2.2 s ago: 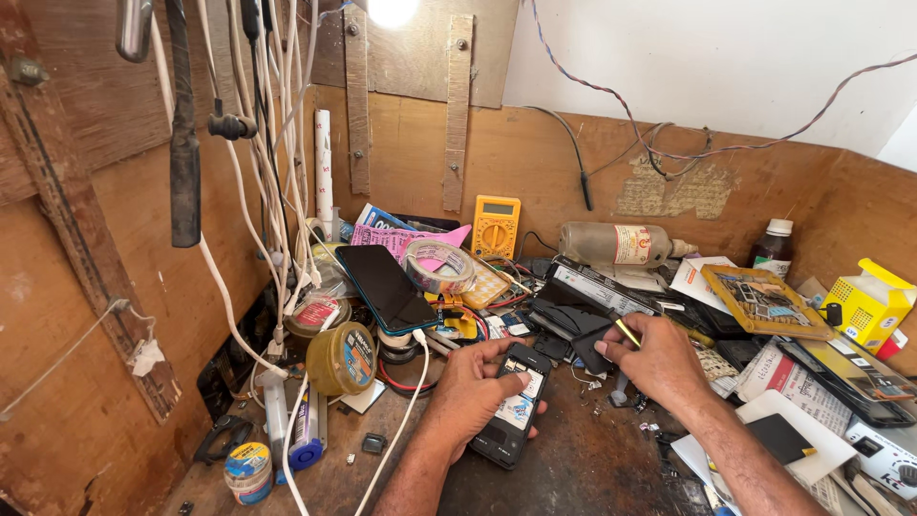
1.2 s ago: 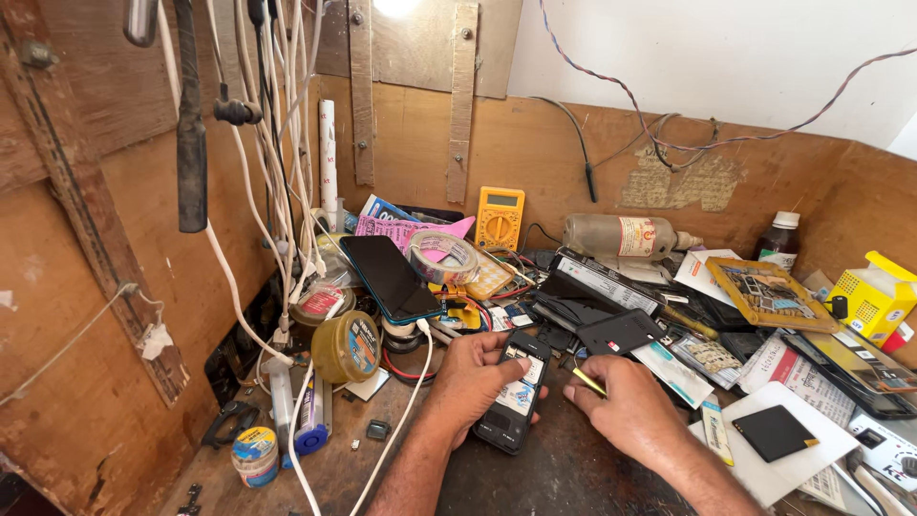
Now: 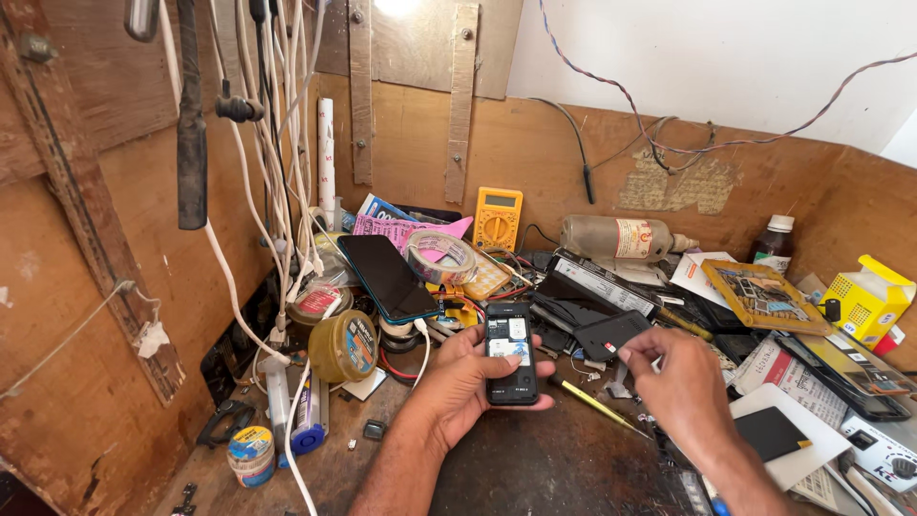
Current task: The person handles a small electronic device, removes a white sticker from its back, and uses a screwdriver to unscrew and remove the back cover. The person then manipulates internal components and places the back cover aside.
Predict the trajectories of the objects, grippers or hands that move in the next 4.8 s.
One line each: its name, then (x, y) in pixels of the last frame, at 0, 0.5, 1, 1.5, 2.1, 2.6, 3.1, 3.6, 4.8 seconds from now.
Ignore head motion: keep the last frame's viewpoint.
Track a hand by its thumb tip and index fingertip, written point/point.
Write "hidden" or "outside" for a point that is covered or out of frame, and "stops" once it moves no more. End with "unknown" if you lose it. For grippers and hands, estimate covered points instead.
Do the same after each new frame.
small red and white SIM card: (609, 348) (609, 351) (611, 351) (608, 357) (595, 370) (592, 372) (590, 373) (593, 364) hidden
left hand: (518, 363)/(522, 327) (515, 375)/(524, 331) (515, 373)/(522, 330) (515, 373)/(521, 327) (517, 375)/(523, 329) (516, 374)/(523, 330) (517, 373)/(524, 331) (516, 373)/(523, 331) (501, 338)/(507, 324)
right hand: (628, 355)/(630, 356) (611, 356)/(626, 353) (614, 355)/(629, 352) (617, 356)/(621, 357) (610, 366)/(615, 363) (594, 373)/(602, 371) (595, 375)/(601, 375) (601, 366)/(607, 368) (544, 400)/(552, 398)

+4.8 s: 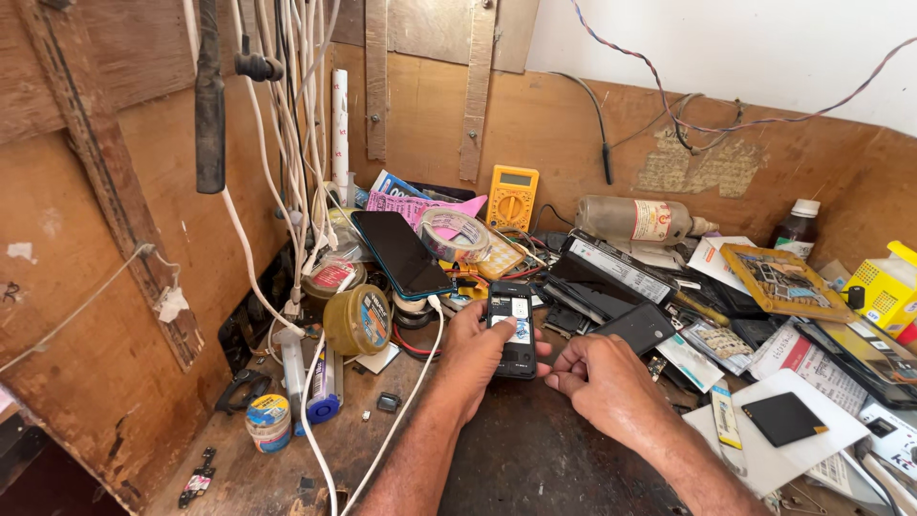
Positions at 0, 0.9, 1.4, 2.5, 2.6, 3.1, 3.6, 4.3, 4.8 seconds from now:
black phone with open back: (512, 330) (536, 341) (543, 355) stops
small red and white SIM card: hidden (577, 325) (548, 335) (529, 332) stops
left hand: (512, 318)/(518, 304) (529, 343)/(511, 297) (527, 353)/(521, 307) stops
right hand: (553, 380)/(562, 378) (591, 330)/(582, 334) (554, 338)/(549, 332) (556, 351)/(561, 329) (548, 359)/(555, 333) (546, 370)/(546, 335) (545, 374)/(542, 339) (543, 370)/(537, 328) (558, 351)/(556, 329)

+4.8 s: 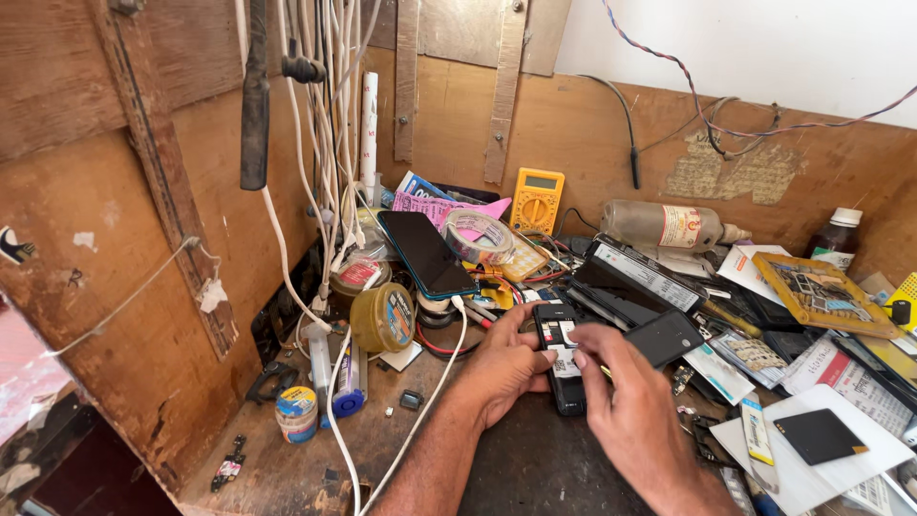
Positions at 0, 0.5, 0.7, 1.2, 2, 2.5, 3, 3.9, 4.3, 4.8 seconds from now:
right hand: (582, 357)/(580, 334) (570, 355)/(562, 339) (564, 352)/(560, 337) (566, 350)/(558, 336) (565, 366)/(574, 333) (569, 377)/(579, 334) (571, 376)/(576, 332) (574, 351)/(576, 320) (560, 346)/(561, 333) (565, 341)/(558, 331)

